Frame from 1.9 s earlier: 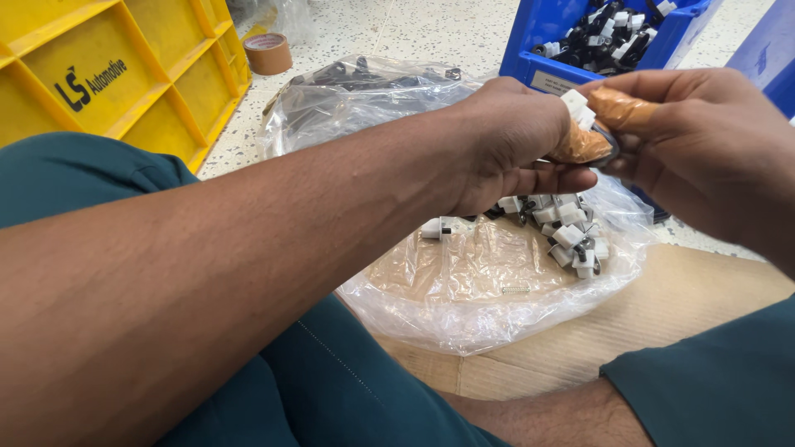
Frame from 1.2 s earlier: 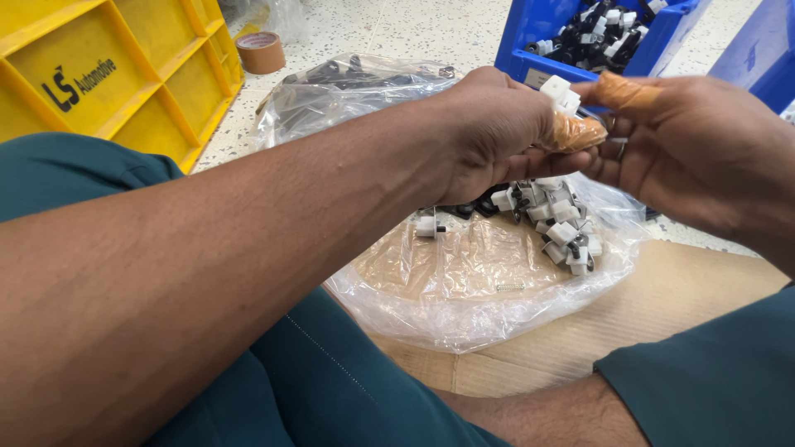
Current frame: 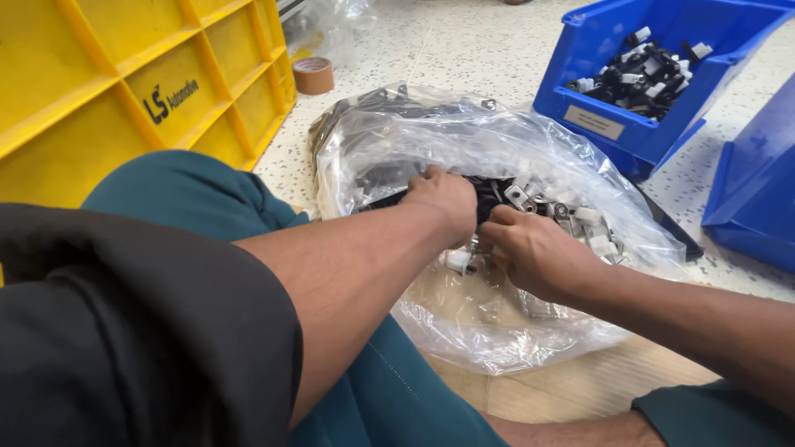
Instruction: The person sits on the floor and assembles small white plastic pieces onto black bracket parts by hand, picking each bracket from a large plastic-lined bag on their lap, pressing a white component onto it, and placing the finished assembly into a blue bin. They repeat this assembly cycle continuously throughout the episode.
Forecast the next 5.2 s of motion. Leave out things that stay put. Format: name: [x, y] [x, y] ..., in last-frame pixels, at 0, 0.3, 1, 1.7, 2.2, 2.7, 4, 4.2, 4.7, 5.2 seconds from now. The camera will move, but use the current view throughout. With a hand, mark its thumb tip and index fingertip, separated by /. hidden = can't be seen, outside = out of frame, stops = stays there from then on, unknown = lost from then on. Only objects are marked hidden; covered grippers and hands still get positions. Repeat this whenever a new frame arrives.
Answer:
white plastic switch with metal tab: hidden [536, 306] [523, 299] [615, 214] [646, 164] [627, 171] [640, 157] [645, 150] [651, 147] [648, 136]
black oval bracket cover: hidden hidden hidden [489, 264] [589, 169] [591, 164] [607, 133] [628, 122] [623, 161] [615, 176]
left hand: [453, 239]/[447, 197] [470, 223]/[444, 156] [435, 268]/[447, 247] [476, 262]/[478, 248] [585, 161]/[610, 180] [578, 156]/[601, 191] [583, 167]/[604, 152] [611, 155]/[615, 144] [577, 149]/[587, 187] [599, 162]/[614, 150]
right hand: [497, 259]/[483, 244] [544, 313]/[527, 284] [528, 308]/[527, 285] [633, 205]/[615, 204] [644, 184]/[637, 151] [636, 196]/[629, 164] [654, 171]/[629, 153] [669, 162]/[629, 149] [662, 166]/[646, 141] [653, 162]/[643, 137]

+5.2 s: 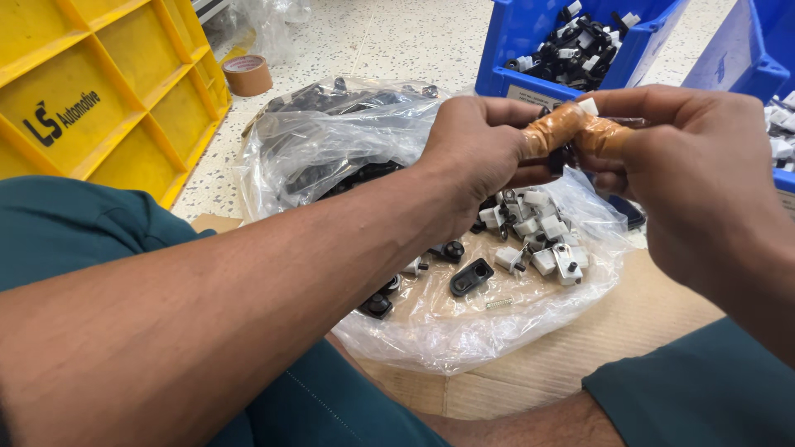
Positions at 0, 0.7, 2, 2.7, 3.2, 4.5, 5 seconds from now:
white plastic switch with metal tab: [585, 109] [579, 142] [606, 161] [585, 126] [591, 104] [560, 115] [561, 112]
black oval bracket cover: [559, 153] [576, 170] [593, 186] [579, 155] [570, 128] [589, 146] [587, 154]
left hand: [542, 140]/[556, 127] [567, 129]/[574, 150] [589, 139]/[593, 157] [558, 117]/[579, 134] [555, 96]/[548, 125] [551, 119]/[576, 141] [574, 132]/[577, 141]
right hand: [592, 136]/[581, 111] [621, 124]/[584, 118] [597, 99]/[558, 116] [611, 121]/[585, 110] [603, 94]/[569, 109] [592, 111]/[567, 109] [587, 99]/[556, 101]

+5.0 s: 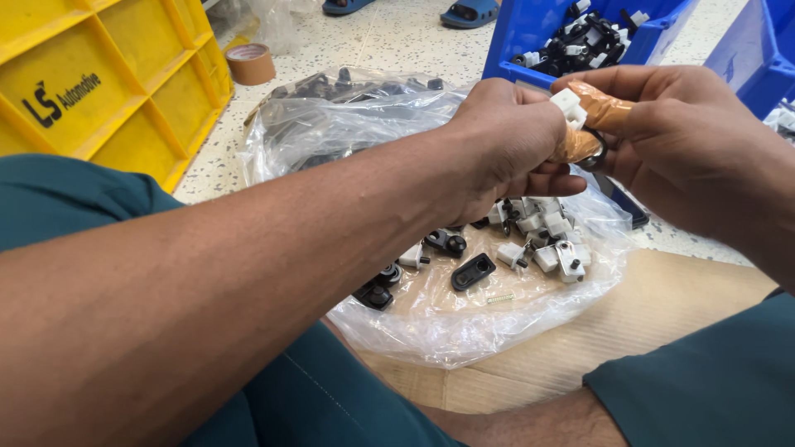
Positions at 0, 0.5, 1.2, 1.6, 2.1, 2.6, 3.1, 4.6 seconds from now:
white plastic switch with metal tab: [568, 108] [560, 106] [554, 97] hidden hidden hidden hidden hidden
black oval bracket cover: [593, 151] [538, 114] [534, 109] hidden hidden hidden hidden hidden
white plastic switch with metal tab: [511, 255] [511, 255] [511, 255] [511, 255] [516, 251] [521, 248] [570, 147] [588, 122]
black oval bracket cover: [472, 272] [472, 272] [472, 272] [472, 272] [483, 207] [497, 124] [538, 169] [574, 87]
left hand: [580, 129]/[583, 138] [565, 138]/[573, 113] [573, 124]/[567, 106] [415, 172]/[415, 172] [465, 256]/[461, 229] [485, 124]/[484, 133] [523, 164]/[534, 178] [548, 138]/[557, 118]
right hand: [594, 96]/[562, 97] [603, 109]/[564, 127] [634, 87]/[594, 115] outside/[635, 10] [504, 263]/[494, 247] [513, 262]/[515, 247] [579, 185]/[572, 147] [614, 140]/[574, 128]

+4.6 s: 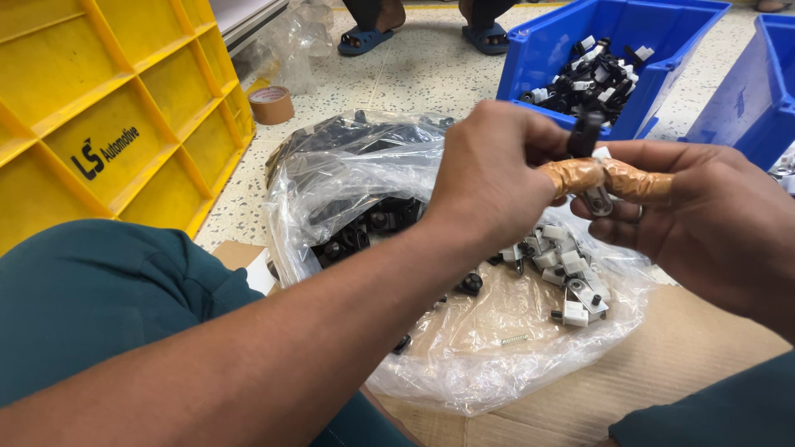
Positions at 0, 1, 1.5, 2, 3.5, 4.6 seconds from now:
white plastic switch with metal tab: [600, 161] [597, 161] [574, 147] [588, 193] [625, 216] [553, 191]
black oval bracket cover: [585, 134] [588, 198] [566, 182] [590, 220] [609, 238] [544, 212]
left hand: [561, 176]/[569, 156] [569, 181]/[576, 188] [543, 178]/[557, 155] [574, 179]/[585, 198] [606, 191]/[610, 208] [540, 167]/[545, 193]
right hand: [628, 175]/[586, 163] [610, 192]/[589, 161] [605, 169]/[566, 177] [624, 141]/[592, 168] [619, 166]/[580, 168] [583, 202]/[551, 218]

